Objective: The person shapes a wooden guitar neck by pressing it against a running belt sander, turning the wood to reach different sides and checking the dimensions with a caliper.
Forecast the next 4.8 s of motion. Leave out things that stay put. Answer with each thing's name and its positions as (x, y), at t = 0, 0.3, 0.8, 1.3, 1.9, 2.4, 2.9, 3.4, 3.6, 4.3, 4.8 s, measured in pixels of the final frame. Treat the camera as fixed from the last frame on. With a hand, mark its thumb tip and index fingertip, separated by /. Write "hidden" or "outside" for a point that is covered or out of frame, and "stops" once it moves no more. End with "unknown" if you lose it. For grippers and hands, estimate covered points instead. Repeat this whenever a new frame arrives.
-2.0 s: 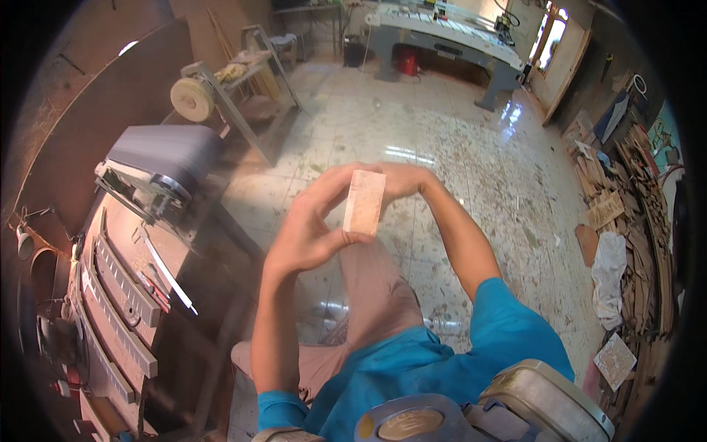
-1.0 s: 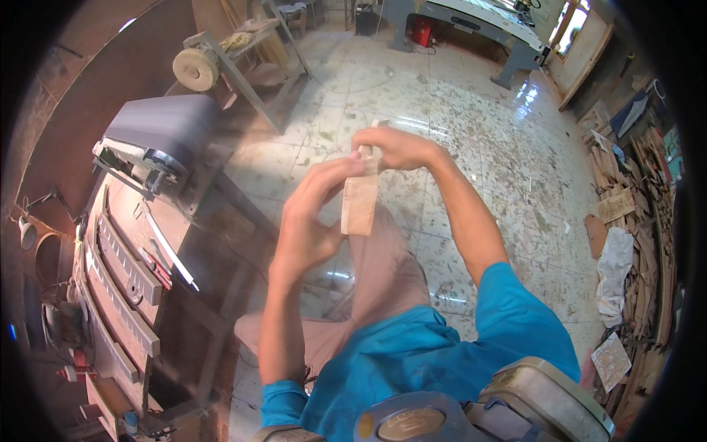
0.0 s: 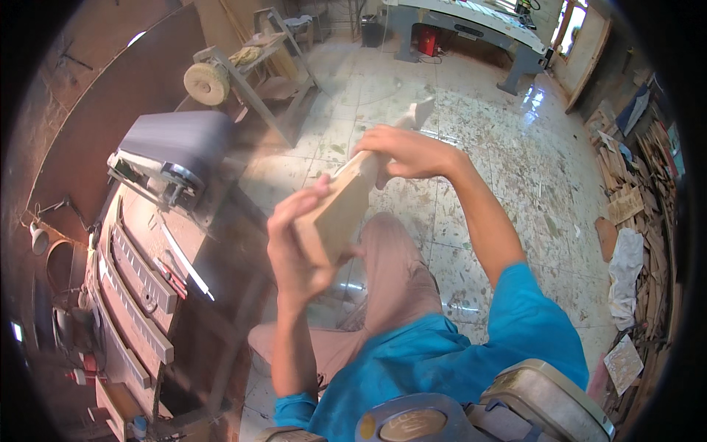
wooden guitar neck: (356, 182) (351, 153) (346, 125) (268, 88) (226, 97) (225, 100) (236, 99) (250, 92) (250, 93) (244, 94) (241, 93)
left hand: (371, 253)/(306, 196) (335, 288)/(243, 242) (312, 238)/(295, 229) (317, 198)/(283, 191) (302, 177)/(288, 172) (300, 185)/(309, 160) (289, 190)/(316, 160) (284, 193)/(316, 166) (279, 196)/(314, 167) (269, 203)/(310, 172) (265, 202)/(304, 176)
right hand: (381, 170)/(363, 152) (421, 137)/(381, 139) (396, 59)/(352, 78) outside/(234, 15) (178, 25)/(174, 42) (169, 55)/(172, 18) (181, 51)/(194, 33) (214, 36)/(222, 32) (216, 34)/(226, 32) (210, 32)/(225, 29) (209, 31)/(224, 26)

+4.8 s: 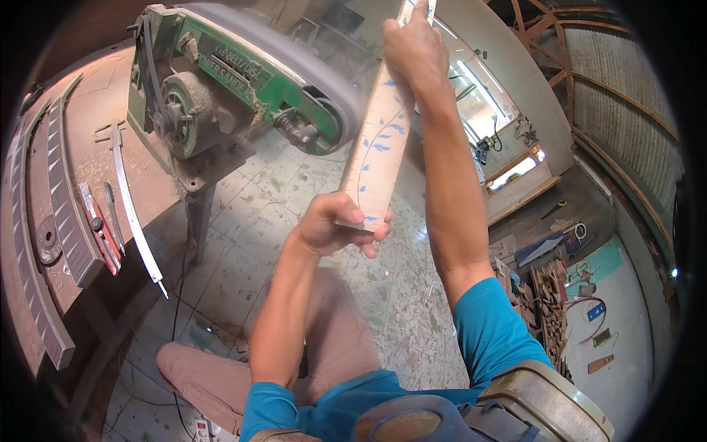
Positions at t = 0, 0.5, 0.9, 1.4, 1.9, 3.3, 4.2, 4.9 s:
wooden guitar neck: (389, 105) (388, 107) (371, 99) (375, 85) (385, 86) (374, 97) (370, 97) (350, 100)
left hand: (350, 214)/(389, 212) (351, 217)/(387, 211) (375, 223)/(384, 210) (401, 206)/(371, 202) (402, 211)/(364, 197) (395, 219)/(378, 197) (392, 218)/(383, 194) (349, 219)/(360, 194)
right hand: (396, 31)/(395, 37) (388, 27)/(412, 18) (365, 14)/(378, 3) outside outside outside outside (353, 15)/(377, 5)

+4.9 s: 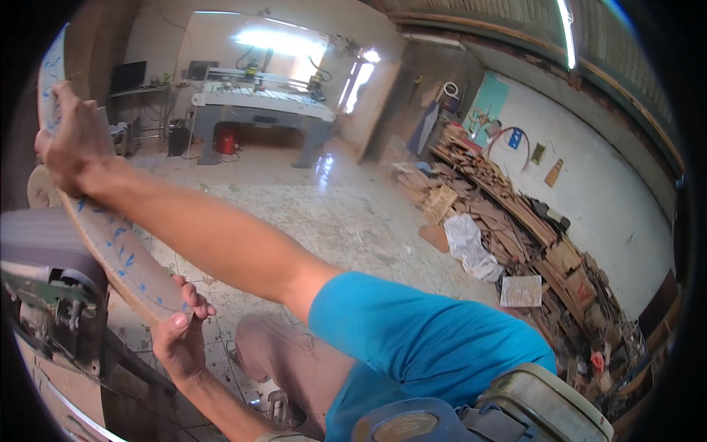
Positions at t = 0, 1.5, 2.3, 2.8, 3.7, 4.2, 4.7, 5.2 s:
wooden guitar neck: (93, 221) (234, 322) (187, 290) (171, 279) (150, 294) stops
left hand: (178, 320)/(179, 275) (236, 364)/(218, 355) (212, 368)/(197, 353) (213, 363)/(195, 353) (214, 354)/(197, 345) (213, 352)/(195, 339) (205, 349)/(183, 330) (211, 348)/(188, 327)
right hand: (50, 139)/(67, 99) (226, 346)/(234, 356) (216, 182)/(176, 142) (165, 113)/(131, 124) (79, 117)/(80, 114) (80, 108)/(82, 112) (80, 111)/(81, 117) (74, 118)/(77, 117)

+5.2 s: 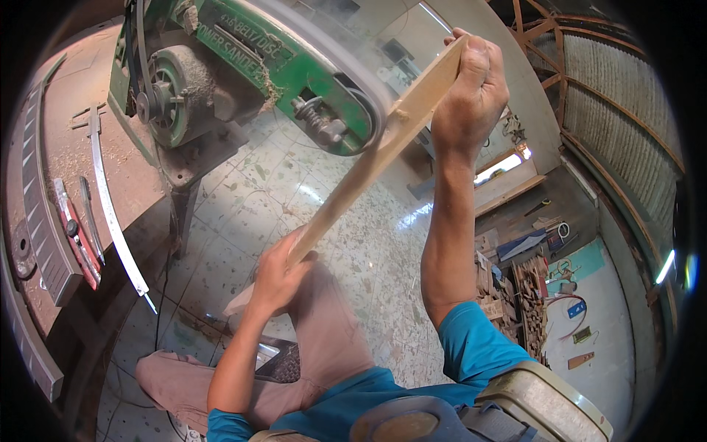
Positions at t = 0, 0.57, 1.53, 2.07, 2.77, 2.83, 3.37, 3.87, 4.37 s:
wooden guitar neck: (356, 183) (363, 183) (366, 186) (367, 184) (370, 175) (369, 176) (366, 184) stops
left hand: (310, 261)/(305, 229) (320, 265)/(322, 249) (323, 265)/(324, 255) (326, 266)/(326, 254) (331, 264)/(316, 242) (330, 264)/(315, 242) (311, 262)/(299, 240) stops
right hand: (479, 46)/(452, 33) (448, 30)/(443, 42) (434, 36)/(446, 43) (429, 33)/(443, 32) (479, 53)/(453, 23) (483, 57)/(457, 26) (506, 85)/(472, 42) (499, 74)/(470, 34) (490, 63)/(463, 26)

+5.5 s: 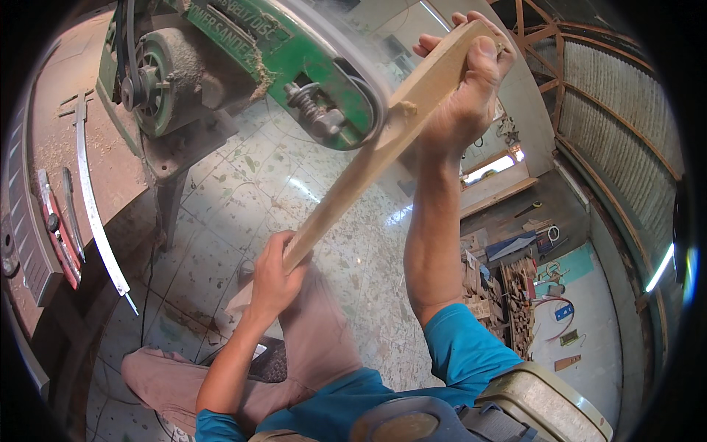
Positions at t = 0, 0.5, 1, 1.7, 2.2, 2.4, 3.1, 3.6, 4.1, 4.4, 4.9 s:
wooden guitar neck: (353, 181) (360, 168) (366, 168) (365, 177) (360, 173) (366, 174) (369, 178) (369, 179) (365, 176) stops
left hand: (305, 256)/(294, 237) (306, 260)/(301, 240) (310, 269)/(306, 254) (314, 274)/(312, 268) (307, 257)/(294, 237) (307, 260)/(291, 235) (312, 267)/(294, 239) (318, 271)/(301, 241) (315, 271)/(301, 238) stops
right hand: (491, 47)/(471, 20) (504, 49)/(464, 14) (484, 45)/(461, 34) (458, 35)/(458, 37) (485, 56)/(465, 29) (497, 76)/(471, 35) (502, 81)/(471, 33) (499, 69)/(466, 26) (484, 51)/(460, 22) (482, 46)/(455, 21) (479, 42)/(455, 27)

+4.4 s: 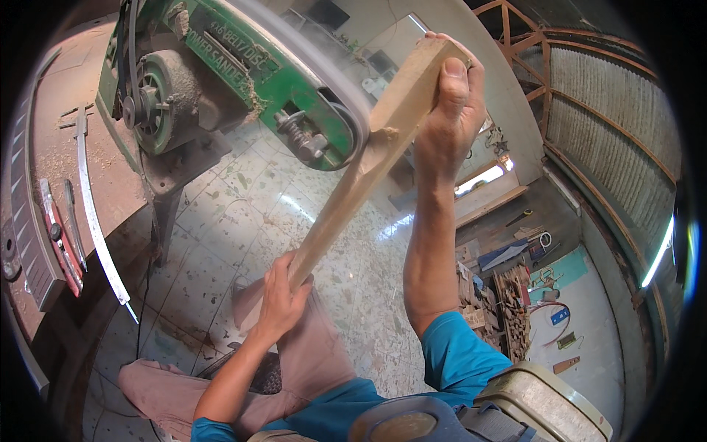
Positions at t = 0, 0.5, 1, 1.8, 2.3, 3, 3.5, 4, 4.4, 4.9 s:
left hand: (306, 285)/(293, 253) (302, 282)/(293, 252) (305, 280)/(298, 253) (309, 287)/(314, 272) (310, 293)/(322, 283) (317, 284)/(303, 261) (327, 291)/(302, 264) (323, 289)/(296, 265) (316, 285)/(294, 264) (307, 281)/(293, 247)
right hand: (455, 65)/(432, 42) (452, 61)/(432, 47) (441, 52)/(430, 42) (437, 45)/(432, 35) (417, 42)/(429, 37) (465, 56)/(431, 27) (488, 68)/(447, 32) (483, 85)/(455, 45) (486, 89)/(454, 45) (479, 81)/(449, 41)

